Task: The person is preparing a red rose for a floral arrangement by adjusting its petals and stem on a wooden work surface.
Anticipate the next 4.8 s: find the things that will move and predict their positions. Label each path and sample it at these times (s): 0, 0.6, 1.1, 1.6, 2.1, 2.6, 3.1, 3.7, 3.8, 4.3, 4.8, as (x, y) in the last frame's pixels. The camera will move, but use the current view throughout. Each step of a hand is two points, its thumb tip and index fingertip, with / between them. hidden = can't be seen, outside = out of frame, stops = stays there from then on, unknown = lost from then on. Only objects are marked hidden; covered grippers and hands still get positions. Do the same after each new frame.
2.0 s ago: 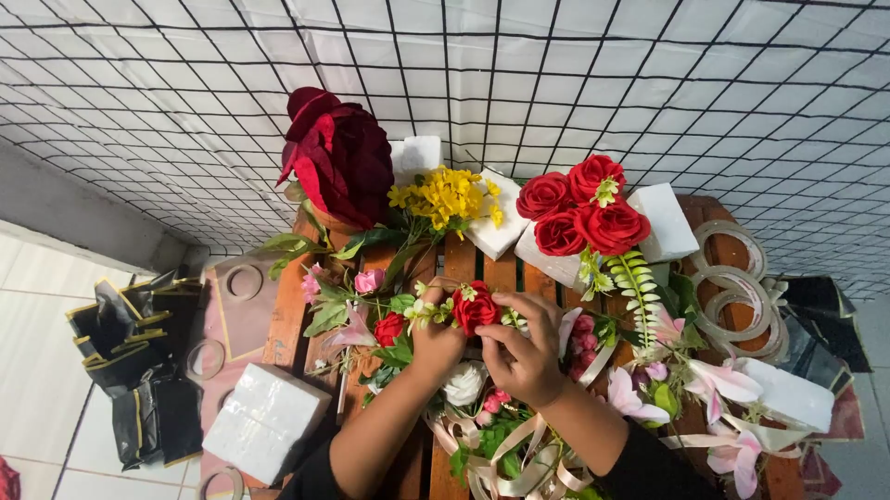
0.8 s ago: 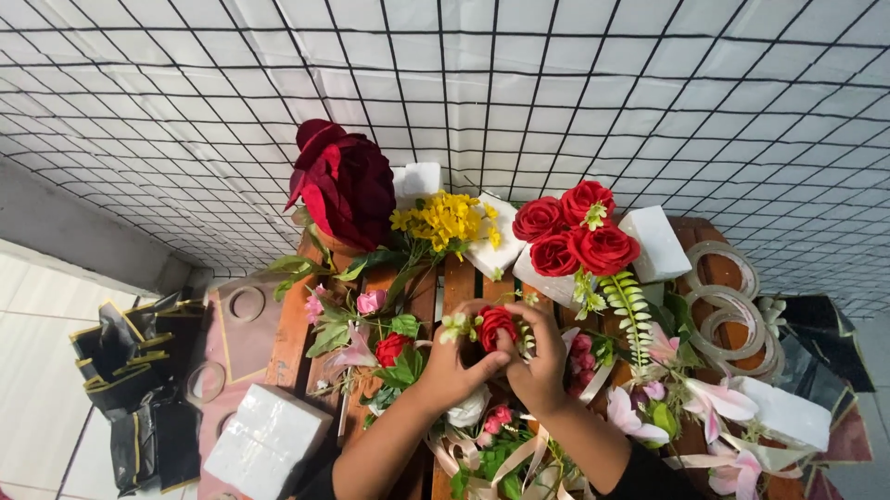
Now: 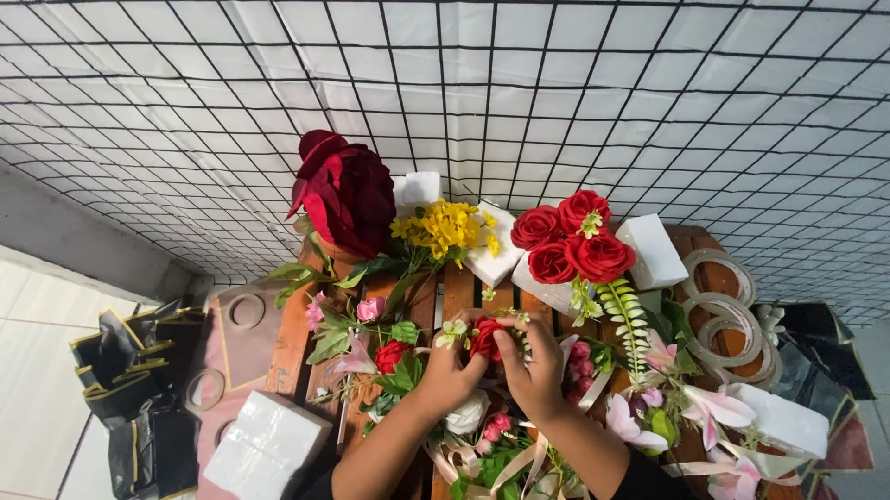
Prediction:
red rose stem with small pale blossoms and fern leaf: (488, 339) (489, 335) (487, 337) (487, 336) (486, 337) (485, 336) (483, 336) (469, 333) stops
left hand: (486, 345)/(493, 330) (481, 334)/(494, 316) (481, 336)/(487, 322) (487, 340)/(494, 319) (484, 339)/(491, 328) (484, 322)/(492, 322) (486, 324)/(494, 323) (463, 316)/(472, 321) (467, 320)/(468, 353) (466, 318)/(475, 331) (453, 317)/(476, 320)
right hand: (500, 332)/(500, 324) (505, 339)/(491, 312) (507, 345)/(493, 314) (496, 330)/(493, 315) (496, 329)/(494, 316) (496, 332)/(489, 314) (488, 343)/(491, 318) (501, 348)/(518, 293) (489, 352)/(511, 301) (472, 365)/(510, 307) (485, 350)/(476, 332)

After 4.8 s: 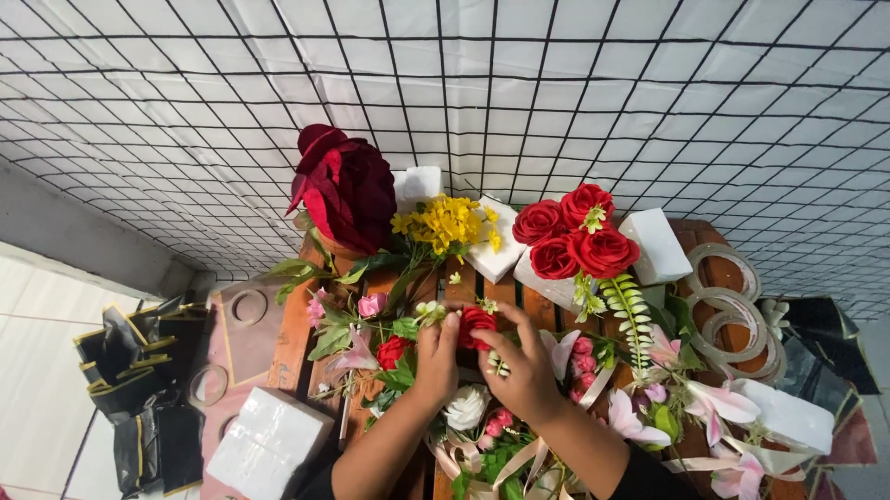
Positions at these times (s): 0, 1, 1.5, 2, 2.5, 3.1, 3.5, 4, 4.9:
left hand: (455, 313)/(478, 315) (473, 323)/(474, 332) (470, 323)/(472, 327) (471, 322)/(473, 322) (470, 321)/(470, 327) (470, 334)/(474, 331) (474, 318)/(475, 313) (478, 330)/(479, 323) (473, 336)/(478, 319)
right hand: (486, 346)/(478, 328) (485, 348)/(483, 346) (480, 349)/(496, 324) (486, 343)/(482, 343) (478, 348)/(486, 338) (487, 341)/(473, 337) (480, 344)/(479, 341) (489, 354)/(540, 303) (485, 344)/(487, 346)

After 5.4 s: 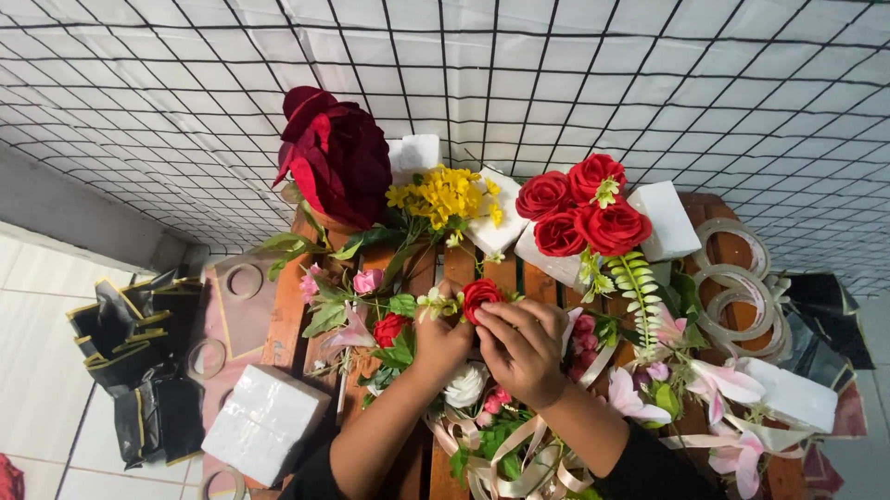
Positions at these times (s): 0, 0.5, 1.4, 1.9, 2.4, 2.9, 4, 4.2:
right hand: (478, 323)/(471, 314) (479, 326)/(463, 330) (479, 328)/(510, 291) (475, 324)/(484, 317) (480, 322)/(487, 319) (489, 324)/(490, 335) (484, 322)/(471, 323) (483, 329)/(469, 338)

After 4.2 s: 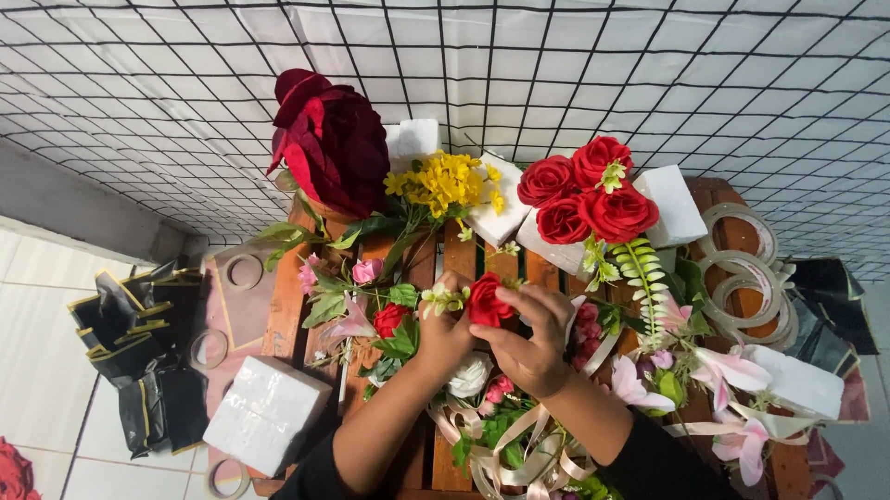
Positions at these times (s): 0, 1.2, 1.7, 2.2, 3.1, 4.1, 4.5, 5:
left hand: (483, 293)/(479, 300) (492, 302)/(489, 291) (487, 305)/(494, 296) (484, 303)/(496, 291) (478, 292)/(491, 286) (476, 296)/(492, 295) (473, 297)/(486, 295) (481, 297)/(490, 303)
right hand: (485, 319)/(470, 328) (514, 321)/(507, 310) (512, 301)/(498, 296) (512, 307)/(507, 292) (509, 309)/(503, 296) (492, 317)/(469, 319) (495, 310)/(491, 285) (491, 323)/(458, 313)

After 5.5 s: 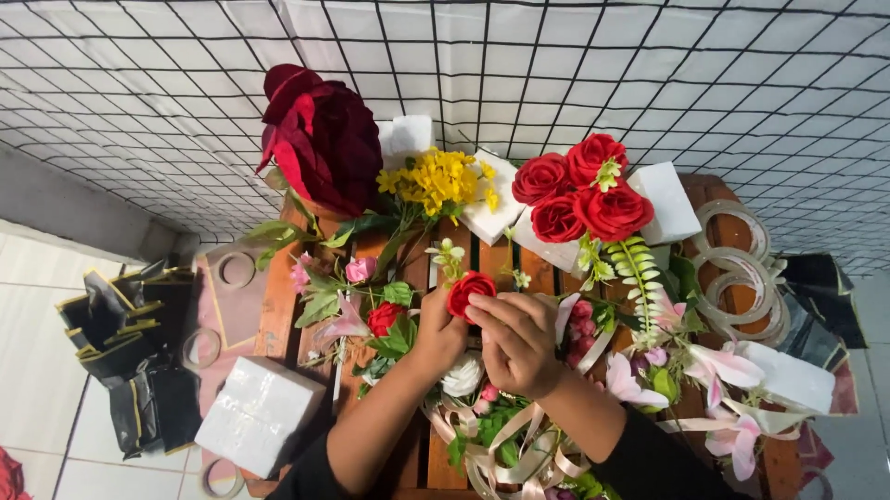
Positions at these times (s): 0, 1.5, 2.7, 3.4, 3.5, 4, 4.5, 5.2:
red rose stem with small pale blossoms and fern leaf: (471, 296) (481, 313) (480, 308) (479, 315) (476, 313) (471, 286) (466, 288) (475, 284)
left hand: (471, 299)/(477, 303) (472, 310)/(491, 316) (481, 317)/(497, 308) (466, 301)/(488, 315) (465, 299)/(485, 314) (476, 301)/(481, 266) (469, 291)/(474, 276) (468, 295)/(466, 289)
right hand: (488, 326)/(461, 312) (483, 328)/(488, 286) (507, 305)/(489, 285) (507, 299)/(489, 293) (511, 297)/(485, 286) (492, 302)/(487, 268) (494, 304)/(478, 294) (485, 316)/(465, 315)

